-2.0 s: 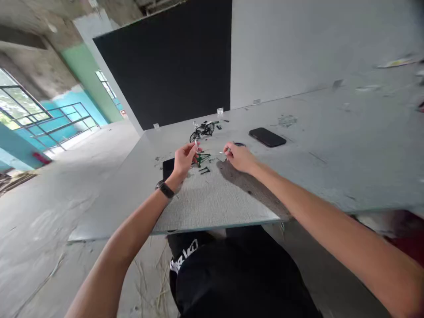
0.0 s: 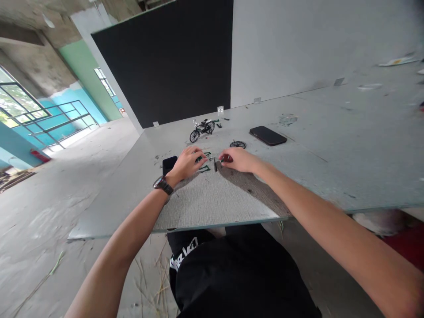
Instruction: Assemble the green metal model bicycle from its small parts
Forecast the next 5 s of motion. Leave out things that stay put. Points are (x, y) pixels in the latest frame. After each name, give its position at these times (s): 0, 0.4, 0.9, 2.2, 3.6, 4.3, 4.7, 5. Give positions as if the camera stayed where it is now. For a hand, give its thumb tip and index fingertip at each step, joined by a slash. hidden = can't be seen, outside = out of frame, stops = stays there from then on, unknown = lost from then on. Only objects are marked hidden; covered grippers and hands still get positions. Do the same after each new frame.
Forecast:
black spoked model wheel: (238, 145) (238, 145) (238, 145) (238, 145) (237, 149) (226, 143) (217, 150) (214, 150)
green front fork with mudguard: hidden (231, 152) (229, 153) (214, 152) (211, 151) (213, 153) (210, 155) (210, 156)
right hand: (222, 164)/(219, 162) (243, 149)/(236, 146) (229, 155)/(226, 152) (213, 155)/(212, 145) (232, 156)/(234, 141) (224, 144)/(223, 134) (217, 150)/(215, 141) (215, 151)/(212, 140)

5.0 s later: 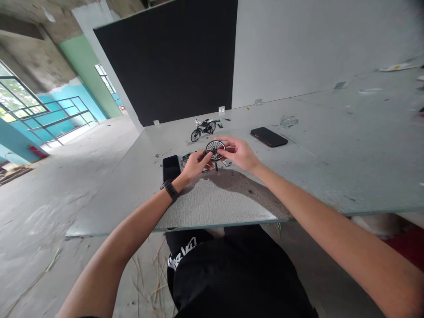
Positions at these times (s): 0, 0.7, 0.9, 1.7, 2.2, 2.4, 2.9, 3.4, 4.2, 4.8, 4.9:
black spoked model wheel: (216, 150) (215, 151) (215, 151) (214, 151) (209, 146) (199, 141) (199, 142) (201, 143) stops
small black screwdriver: (217, 166) (217, 166) (217, 166) (217, 166) (217, 166) (217, 166) (217, 166) (217, 166) (217, 165) (223, 154) (230, 147)
left hand: (213, 153)/(214, 157) (213, 154)/(213, 159) (213, 154)/(213, 159) (214, 154)/(214, 158) (209, 148)/(209, 155) (199, 142)/(200, 149) (199, 142)/(200, 150) (201, 144)/(202, 151) stops
right hand: (216, 151)/(214, 140) (216, 152)/(216, 142) (216, 152)/(216, 142) (216, 152)/(216, 142) (220, 144)/(217, 138) (214, 157)/(213, 156) (212, 164)/(209, 164) (238, 158)/(241, 160) (212, 168)/(214, 166) (228, 154)/(224, 156) (232, 148)/(229, 150)

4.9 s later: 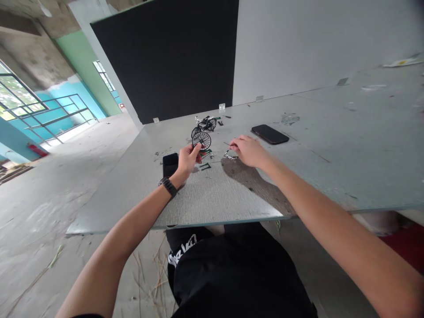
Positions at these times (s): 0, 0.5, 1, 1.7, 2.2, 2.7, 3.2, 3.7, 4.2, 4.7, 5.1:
black spoked model wheel: (202, 141) (202, 142) (202, 141) (194, 138) (181, 134) (174, 131) (175, 131) (174, 130) (175, 131) (179, 132) (182, 132)
green model bicycle frame: (205, 154) (205, 154) (205, 154) (205, 154) (205, 154) (205, 154) (205, 154) (191, 156) (202, 136) (196, 151) (196, 151)
small black screwdriver: (231, 145) (249, 148) (252, 151) (252, 151) (252, 151) (252, 151) (252, 151) (252, 151) (252, 151) (252, 151) hidden
left hand: (201, 142)/(204, 149) (202, 142)/(203, 149) (202, 142)/(203, 149) (195, 138)/(197, 146) (182, 134)/(185, 141) (174, 132)/(178, 137) (176, 132)/(180, 137) (175, 131)/(178, 137) (176, 132)/(180, 137) (179, 133)/(183, 139) (182, 134)/(186, 140)
right hand: (233, 145)/(229, 148) (248, 150)/(248, 149) (253, 148)/(254, 149) (253, 143)/(250, 142) (217, 158)/(207, 157) (221, 155)/(211, 154) (222, 152)/(219, 154) (194, 159)/(189, 152) (207, 137)/(204, 135) (202, 142)/(201, 142) (234, 138)/(232, 139)

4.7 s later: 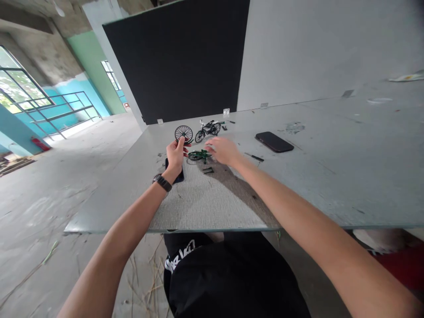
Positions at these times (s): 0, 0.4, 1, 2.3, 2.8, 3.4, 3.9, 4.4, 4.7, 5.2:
black spoked model wheel: (184, 135) (186, 136) (187, 137) (190, 138) (190, 139) (191, 138) (203, 143) (208, 147) stops
left hand: (184, 136)/(187, 142) (187, 138)/(190, 144) (187, 138)/(191, 144) (191, 140)/(194, 145) (190, 140)/(193, 145) (191, 140)/(194, 146) (201, 146)/(203, 152) (206, 151)/(204, 158) (208, 153)/(205, 160) (209, 154)/(206, 160)
right hand: (206, 146)/(205, 146) (238, 144)/(236, 145) (242, 146)/(243, 145) (248, 161)/(244, 164) unknown

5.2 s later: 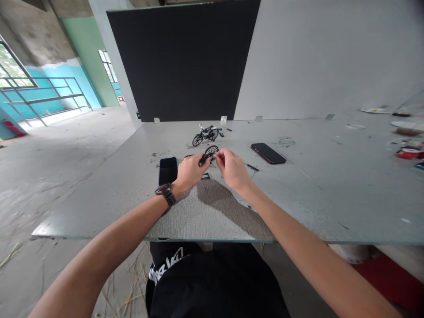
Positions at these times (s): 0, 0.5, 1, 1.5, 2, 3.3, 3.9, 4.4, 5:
black spoked model wheel: (210, 155) (211, 155) (212, 156) (214, 155) (215, 157) (216, 156) (217, 156) (219, 157) (221, 160)
left hand: (209, 159)/(204, 165) (210, 161)/(205, 164) (210, 160)/(206, 165) (212, 160)/(211, 158) (213, 161)/(211, 163) (212, 160)/(212, 164) (212, 160)/(215, 161) (214, 162)/(217, 162) (215, 163)/(222, 156)
right hand: (216, 156)/(215, 159) (215, 157)/(217, 160) (214, 157)/(218, 160) (221, 156)/(223, 159) (220, 160)/(225, 143) (221, 162)/(218, 163) (222, 161)/(220, 162) (222, 161)/(223, 161) (223, 163)/(223, 159)

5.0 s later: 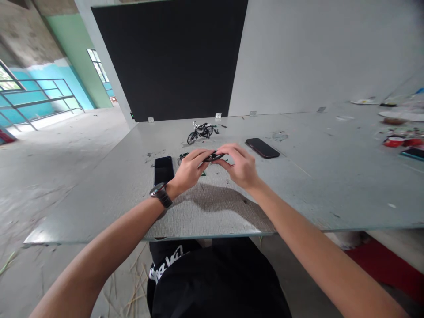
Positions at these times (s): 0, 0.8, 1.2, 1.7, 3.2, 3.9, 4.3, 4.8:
black spoked model wheel: (214, 156) (214, 158) (210, 158) (211, 159) (218, 171) stops
small black screwdriver: hidden hidden hidden (247, 162) (223, 158) stops
left hand: (209, 160)/(216, 153) (212, 164)/(212, 157) (210, 163)/(209, 156) (211, 164)/(209, 158) (210, 170)/(214, 170) stops
right hand: (216, 159)/(216, 155) (217, 160)/(213, 160) (235, 155)/(235, 157) (247, 166)/(248, 167) (218, 161)/(215, 156) (217, 162)/(218, 158) (216, 162)/(217, 160) (216, 163)/(217, 161)

